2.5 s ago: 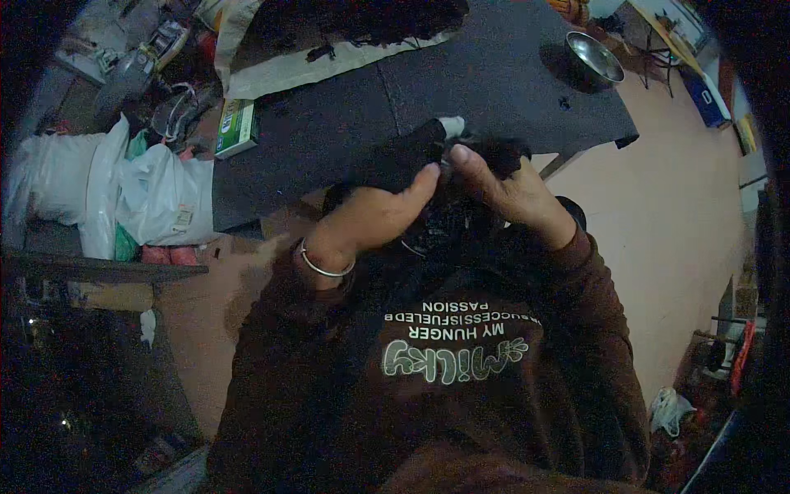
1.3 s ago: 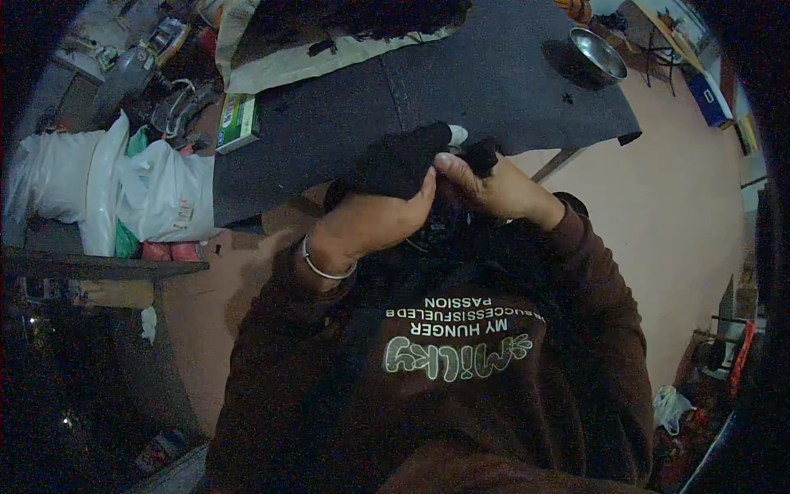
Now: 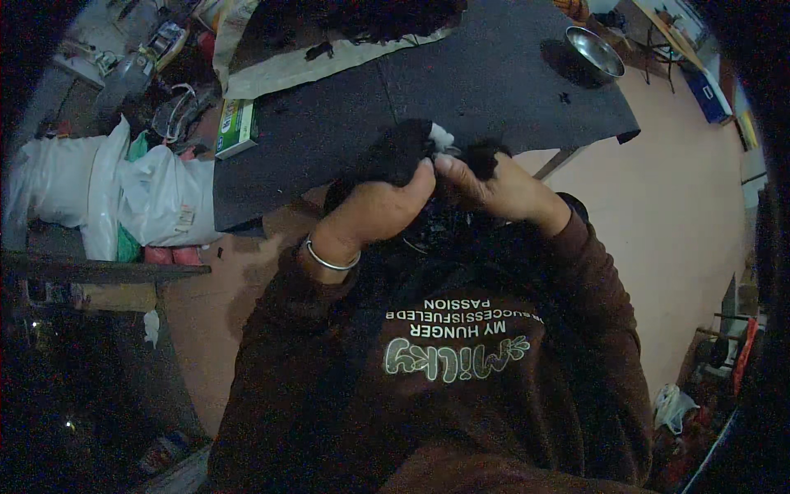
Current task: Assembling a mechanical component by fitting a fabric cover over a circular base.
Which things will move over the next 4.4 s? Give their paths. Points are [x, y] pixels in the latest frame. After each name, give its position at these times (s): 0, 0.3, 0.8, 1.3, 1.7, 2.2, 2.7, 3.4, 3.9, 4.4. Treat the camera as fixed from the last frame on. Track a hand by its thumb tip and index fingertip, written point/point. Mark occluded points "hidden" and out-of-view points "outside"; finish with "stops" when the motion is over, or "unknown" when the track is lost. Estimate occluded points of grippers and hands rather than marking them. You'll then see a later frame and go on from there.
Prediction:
small metal cutter: [452, 152] [463, 155] [465, 155] [424, 126] [465, 106] [475, 119] [441, 108] hidden hidden [424, 120]
small black strip: hidden hidden hidden [390, 103] [423, 90] [430, 112] [425, 109] hidden hidden [407, 130]
left hand: [428, 173]/[430, 157] [432, 216]/[430, 176] [322, 54]/[318, 48] [369, 118]/[367, 96] [417, 105]/[407, 110] [421, 137]/[421, 134] [427, 118]/[423, 106] [411, 144]/[415, 126] [421, 146]/[421, 124] [396, 162]/[406, 136]
right hand: [447, 166]/[455, 178] [454, 160]/[447, 180] [456, 165]/[468, 172] [430, 126]/[421, 110] [443, 125]/[438, 132] [441, 138]/[443, 125] [441, 108]/[446, 130] [419, 124]/[420, 158] [422, 128]/[419, 160] [421, 126]/[428, 168]

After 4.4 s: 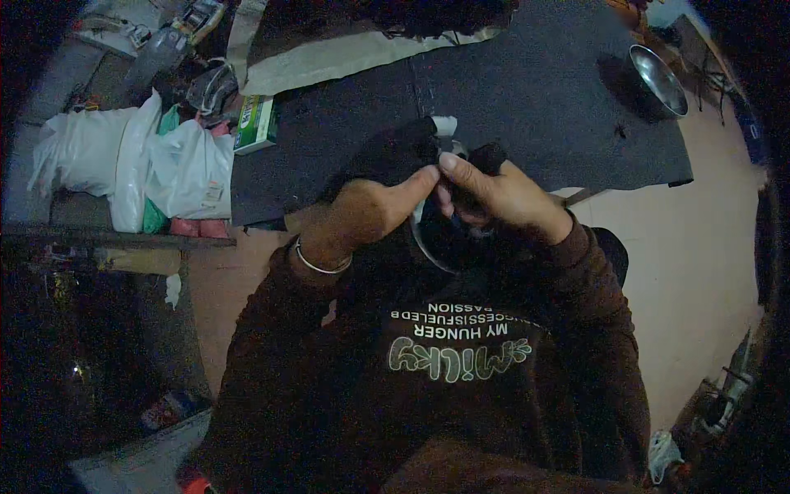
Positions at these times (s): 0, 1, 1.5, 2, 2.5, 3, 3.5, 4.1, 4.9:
small metal cutter: [454, 148] [457, 160] [490, 147] [493, 154] [489, 136] [481, 144] [488, 141] [478, 153] [541, 125]
small black strip: [434, 156] [432, 142] [431, 134] [452, 142] [453, 148] [462, 150] [458, 148] [459, 155] hidden
left hand: [420, 189]/[433, 161] [432, 183]/[439, 162] [430, 166]/[440, 136] [435, 170]/[432, 153] [440, 183]/[451, 165] [442, 183]/[452, 164] [435, 182]/[451, 161] [436, 190]/[444, 169] [473, 55]/[427, 62]
right hand: [450, 157]/[454, 203] [447, 169]/[441, 203] [470, 161]/[464, 148] [478, 177]/[468, 160] [473, 159]/[471, 165] [476, 157]/[480, 181] [476, 157]/[478, 177] [474, 163]/[485, 190] [527, 133]/[533, 160]

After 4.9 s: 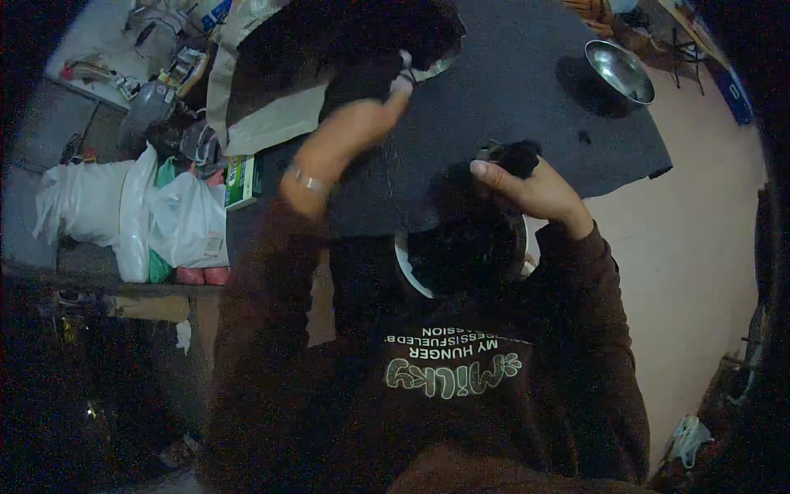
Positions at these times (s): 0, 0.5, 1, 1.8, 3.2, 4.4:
small metal cutter: [489, 152] [486, 162] [485, 118] [497, 117] [434, 234] [410, 190]
bunch of black strips: hidden [409, 83] [427, 110] [387, 117] stops
large beige sack: [323, 62] [323, 62] [323, 62] [314, 57] [290, 101] [290, 101]
left hand: [416, 96]/[382, 108] [416, 57]/[401, 62] [419, 109]/[392, 115] [333, 56]/[320, 37] [407, 211]/[401, 183] [391, 211]/[381, 191]
right hand: [473, 164]/[488, 187] [468, 179]/[483, 197] [487, 144]/[499, 137] [504, 144]/[519, 135] [417, 239]/[415, 199] [406, 205]/[409, 210]

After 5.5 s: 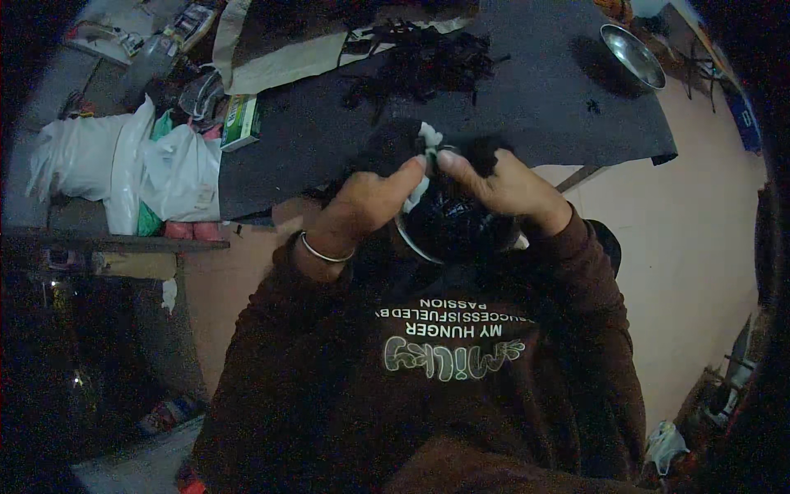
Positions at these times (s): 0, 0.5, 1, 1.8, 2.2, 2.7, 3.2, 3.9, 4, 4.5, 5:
small metal cutter: [447, 148] [448, 154] [491, 106] [495, 121] [476, 171] [485, 122] [462, 140] [482, 145] [490, 145] [469, 138] [456, 147]
small black strip: hidden hidden hidden [469, 175] [437, 126] [443, 143] [438, 134] [430, 122] [431, 123] [446, 144] hidden
left hand: [417, 190]/[418, 171] [431, 178]/[436, 155] [428, 149]/[420, 141] [454, 202]/[459, 147] [434, 161]/[431, 133] [447, 162]/[438, 136] [442, 159]/[441, 124] [433, 141]/[426, 125] [429, 142]/[423, 127] [436, 172]/[446, 148] [429, 171]/[439, 155]
right hand: [445, 161]/[453, 172] [440, 163]/[439, 179] [505, 139]/[507, 128] [477, 154]/[473, 142] [456, 172]/[457, 148] [466, 139]/[467, 146] [449, 145]/[449, 166] [470, 161]/[466, 147] [469, 163]/[467, 147] [463, 156]/[469, 166] [442, 154]/[440, 180]

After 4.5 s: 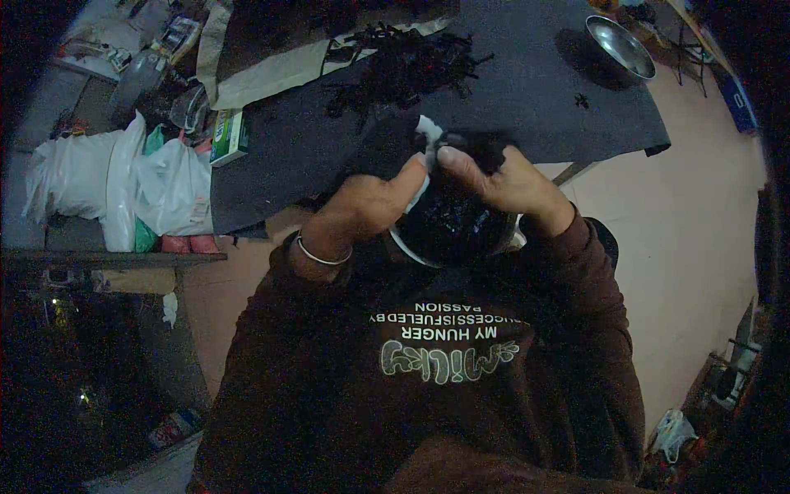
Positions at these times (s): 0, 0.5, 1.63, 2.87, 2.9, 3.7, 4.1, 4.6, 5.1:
small metal cutter: [452, 140] [439, 150] [453, 141] [444, 152] [444, 152] [466, 143] [451, 139] [442, 138] [504, 85]
small black strip: [428, 147] hidden [418, 118] hidden hidden [406, 132] [425, 144] [420, 150] hidden
left hand: [420, 176]/[428, 151] [410, 176]/[419, 160] [412, 129]/[410, 121] [420, 173]/[425, 145] [419, 173]/[424, 144] [407, 146]/[382, 159] [408, 166]/[404, 154] [404, 182]/[409, 155] [413, 154]/[405, 130]
right hand: [445, 158]/[453, 168] [424, 158]/[424, 183] [433, 157]/[439, 139] [430, 158]/[430, 176] [429, 159]/[428, 177] [445, 161]/[442, 153] [439, 158]/[444, 169] [444, 143]/[449, 156] [505, 111]/[512, 95]

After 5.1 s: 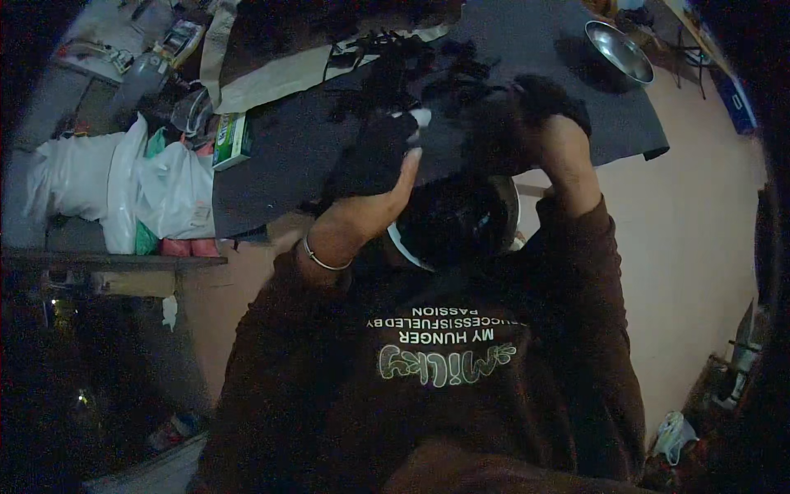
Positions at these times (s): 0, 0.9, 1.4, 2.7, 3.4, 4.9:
small metal cutter: [509, 90] [464, 187] [454, 149] [449, 152] [450, 153] [483, 151]
left hand: [420, 158]/[411, 134] [429, 143]/[422, 134] [434, 169]/[437, 139] [421, 177]/[420, 156] [429, 175]/[436, 158] [441, 189]/[440, 143]
right hand: [510, 116]/[517, 99] [438, 181]/[447, 163] [447, 160]/[455, 172] [448, 171]/[447, 172] [442, 166]/[456, 189] [471, 180]/[474, 177]

